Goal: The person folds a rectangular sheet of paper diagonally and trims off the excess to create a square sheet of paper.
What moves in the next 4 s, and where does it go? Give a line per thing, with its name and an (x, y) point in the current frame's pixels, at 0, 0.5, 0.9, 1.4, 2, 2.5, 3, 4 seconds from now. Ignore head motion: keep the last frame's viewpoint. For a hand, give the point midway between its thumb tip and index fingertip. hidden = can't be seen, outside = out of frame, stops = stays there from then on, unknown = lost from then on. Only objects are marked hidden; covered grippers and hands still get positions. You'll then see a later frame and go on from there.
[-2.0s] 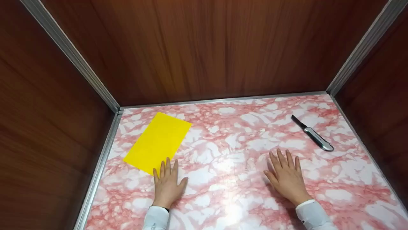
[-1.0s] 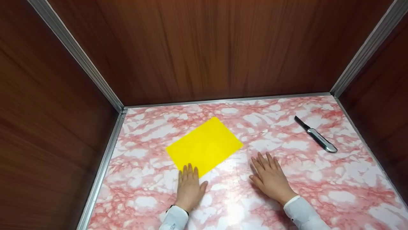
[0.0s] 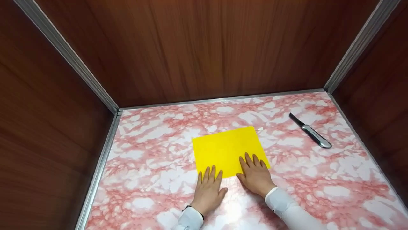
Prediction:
yellow sheet of paper: (229, 151) (229, 162) (229, 159) (228, 167) (230, 163) (230, 163) (230, 163) (222, 152)
left hand: (227, 177) (218, 174) (232, 182) (229, 181) (231, 178) (231, 177) (230, 174) (222, 168)
right hand: (242, 164) (246, 166) (236, 175) (244, 177) (251, 177) (251, 177) (252, 174) (263, 160)

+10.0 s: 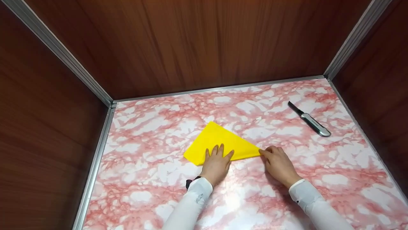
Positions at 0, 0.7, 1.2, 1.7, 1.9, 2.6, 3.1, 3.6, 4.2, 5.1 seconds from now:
right hand: (264, 152) (266, 152) (266, 150) (268, 148) (266, 150) (264, 151) (264, 152) (254, 152) (234, 162) (233, 165)

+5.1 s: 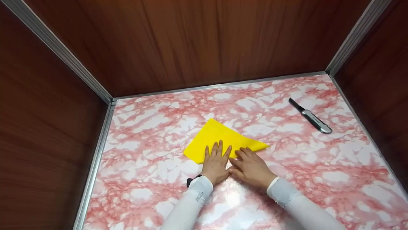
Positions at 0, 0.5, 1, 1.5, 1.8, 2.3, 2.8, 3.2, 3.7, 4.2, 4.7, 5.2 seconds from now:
left hand: (236, 156) (235, 162) (236, 165) stops
right hand: (233, 163) (233, 162) (233, 162) (233, 163) (232, 163) (232, 163) (233, 163) (235, 162) (238, 161) (250, 158) (263, 156) (272, 153)

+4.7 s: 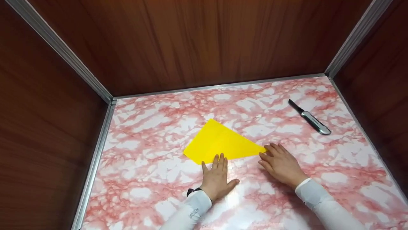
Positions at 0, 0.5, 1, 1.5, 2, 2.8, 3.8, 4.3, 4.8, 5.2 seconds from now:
yellow sheet of paper: (219, 143) (219, 143) (219, 143) (219, 143) (219, 143) (225, 139) (228, 141) stops
right hand: (262, 156) (272, 154) (276, 153) (268, 151) (251, 158) (251, 166) (245, 175) (248, 155) (255, 129) (251, 130)

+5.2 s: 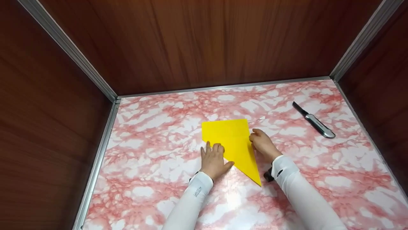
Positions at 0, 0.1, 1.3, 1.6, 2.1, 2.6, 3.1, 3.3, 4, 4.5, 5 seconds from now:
yellow sheet of paper: (231, 143) (231, 143) (231, 141) (231, 140) (238, 134) (234, 132) (234, 129) (236, 129) (239, 134) (243, 139) (249, 151)
left hand: (231, 154) (232, 154) (231, 155) (230, 154) (209, 135) (213, 134) (212, 132) (213, 131) (213, 138) stops
right hand: (255, 131) (255, 131) (247, 129) (248, 132) (254, 128) (254, 127) (257, 123) (258, 122) (263, 126) (264, 127) (266, 127)

